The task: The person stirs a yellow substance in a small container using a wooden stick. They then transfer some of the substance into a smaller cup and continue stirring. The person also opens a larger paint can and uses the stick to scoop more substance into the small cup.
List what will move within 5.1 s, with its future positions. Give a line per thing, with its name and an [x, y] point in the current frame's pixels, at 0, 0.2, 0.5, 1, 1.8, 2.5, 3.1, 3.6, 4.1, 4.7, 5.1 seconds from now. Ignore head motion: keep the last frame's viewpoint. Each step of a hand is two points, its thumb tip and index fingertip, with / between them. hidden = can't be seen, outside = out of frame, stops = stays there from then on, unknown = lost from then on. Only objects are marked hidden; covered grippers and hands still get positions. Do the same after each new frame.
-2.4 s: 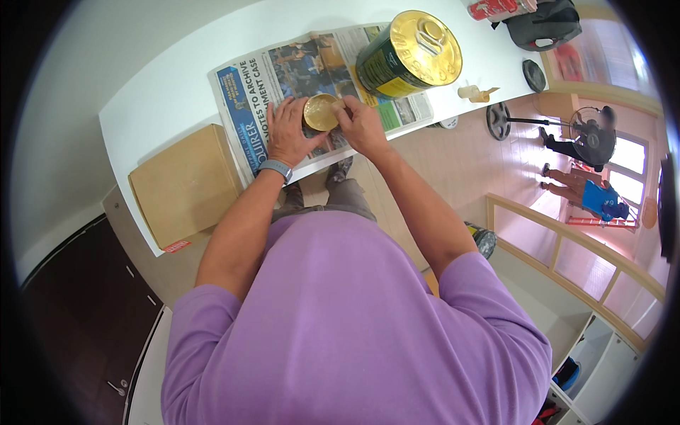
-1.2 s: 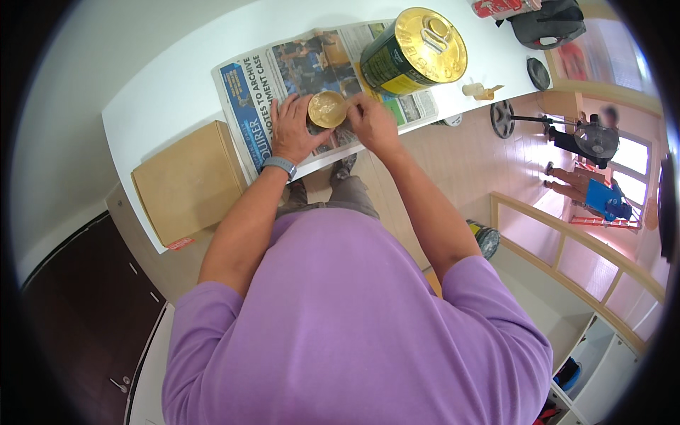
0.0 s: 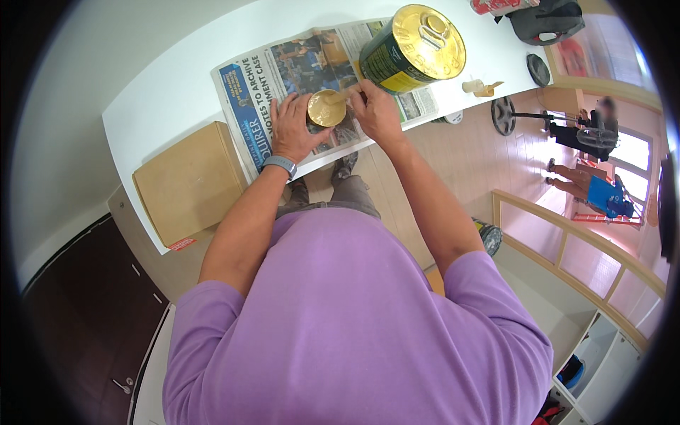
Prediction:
right hand: [350, 94]/[353, 95] [342, 103]/[345, 104] [338, 107]/[343, 106] [345, 95]/[351, 95] [343, 101]/[347, 102] [343, 104]/[346, 104] [346, 93]/[352, 96] [348, 103]/[353, 102] [352, 105]/[357, 110] [347, 100]/[349, 99] [347, 95]/[349, 94]

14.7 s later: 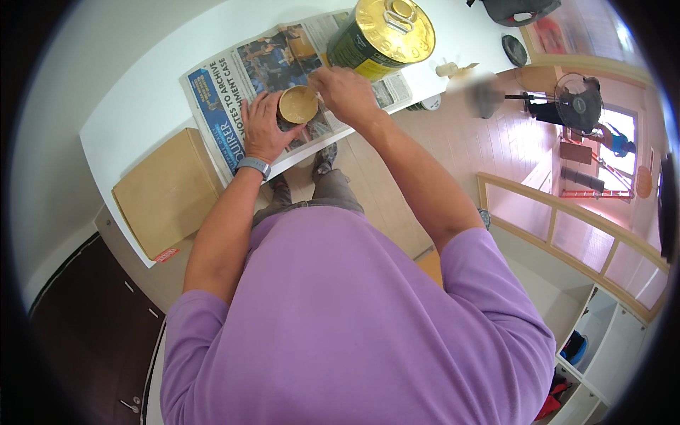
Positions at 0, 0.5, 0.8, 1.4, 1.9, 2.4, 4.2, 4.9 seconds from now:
wooden stirring stick: [310, 91] [310, 97] [316, 101] [312, 113] [313, 124] [320, 115] [320, 97] [313, 93]
left hand: [300, 125]/[280, 91] [300, 124]/[280, 91] [300, 123]/[280, 91] [303, 124]/[280, 91] [301, 126]/[279, 92] [303, 124]/[281, 92] [304, 129]/[283, 96] [256, 115]/[242, 69]
right hand: [316, 84]/[321, 81] [323, 90]/[327, 95] [321, 101]/[327, 101] [328, 124]/[322, 118] [339, 142]/[331, 135] [344, 125]/[338, 118] [329, 91]/[333, 92] [354, 130]/[361, 123]

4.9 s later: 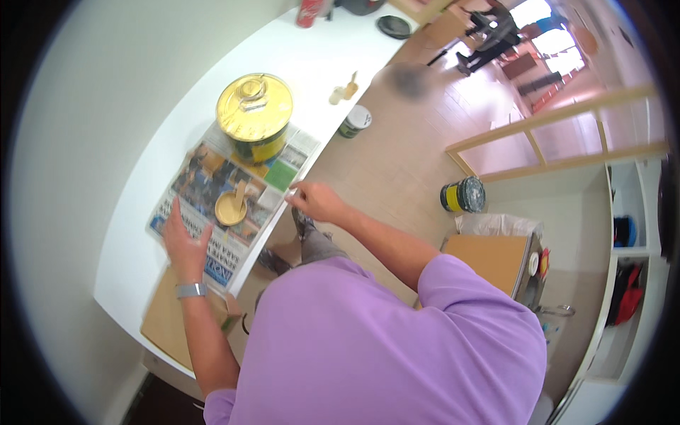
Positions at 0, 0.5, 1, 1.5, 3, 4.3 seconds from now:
small paint-stained cup: [350, 91] [350, 91] [350, 91] [350, 91] [344, 116] [290, 182]
short wooden stick: [354, 79] [354, 79] [354, 79] [354, 79] [358, 103] [306, 171]
left hand: [209, 232]/[180, 205] [267, 286]/[264, 266] [291, 281]/[292, 263] [297, 270]/[295, 254] [350, 119]/[341, 101] [298, 187]/[282, 169]
right hand: [288, 200]/[294, 189] [361, 226]/[365, 220] [418, 230]/[421, 228] [377, 185]/[379, 177] [367, 106]/[360, 100] [313, 172]/[305, 169]

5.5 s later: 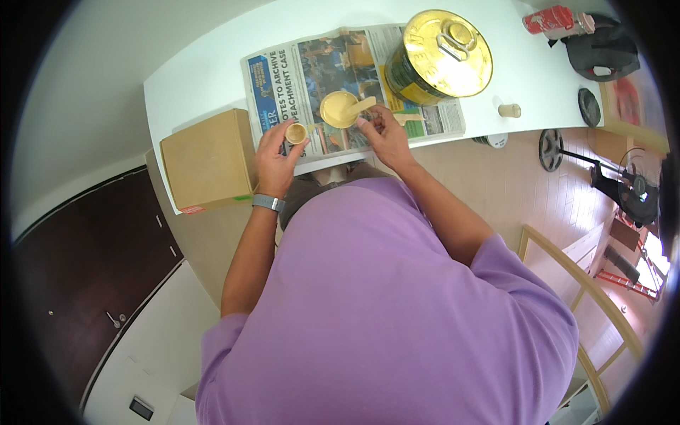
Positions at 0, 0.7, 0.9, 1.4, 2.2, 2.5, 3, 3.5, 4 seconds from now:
small open can of yellow paint: [340, 109] [334, 114] [335, 114] [331, 110] [331, 110] [333, 110] [331, 96] stops
wooden stirring stick: [360, 106] [355, 105] [358, 104] [353, 99] [351, 97] [349, 96] [350, 82] [345, 84] [340, 87]
small paint-stained cup: [296, 134] [299, 129] [299, 128] [300, 124] [299, 127] [299, 128] [314, 119] [325, 115] [329, 114]
left hand: [306, 142]/[293, 121] [306, 137]/[292, 120] [307, 134]/[292, 117] [308, 133]/[293, 116] [308, 134]/[295, 117] [307, 134]/[295, 117] [321, 128]/[308, 110] [331, 126]/[318, 106] [335, 125]/[321, 104]
right hand: [366, 119]/[375, 112] [351, 107]/[358, 105] [353, 104]/[358, 104] [346, 100]/[353, 95] [344, 101]/[345, 91] [343, 102]/[341, 94] [343, 90]/[342, 85] [342, 91]/[338, 73] [342, 97]/[335, 76]

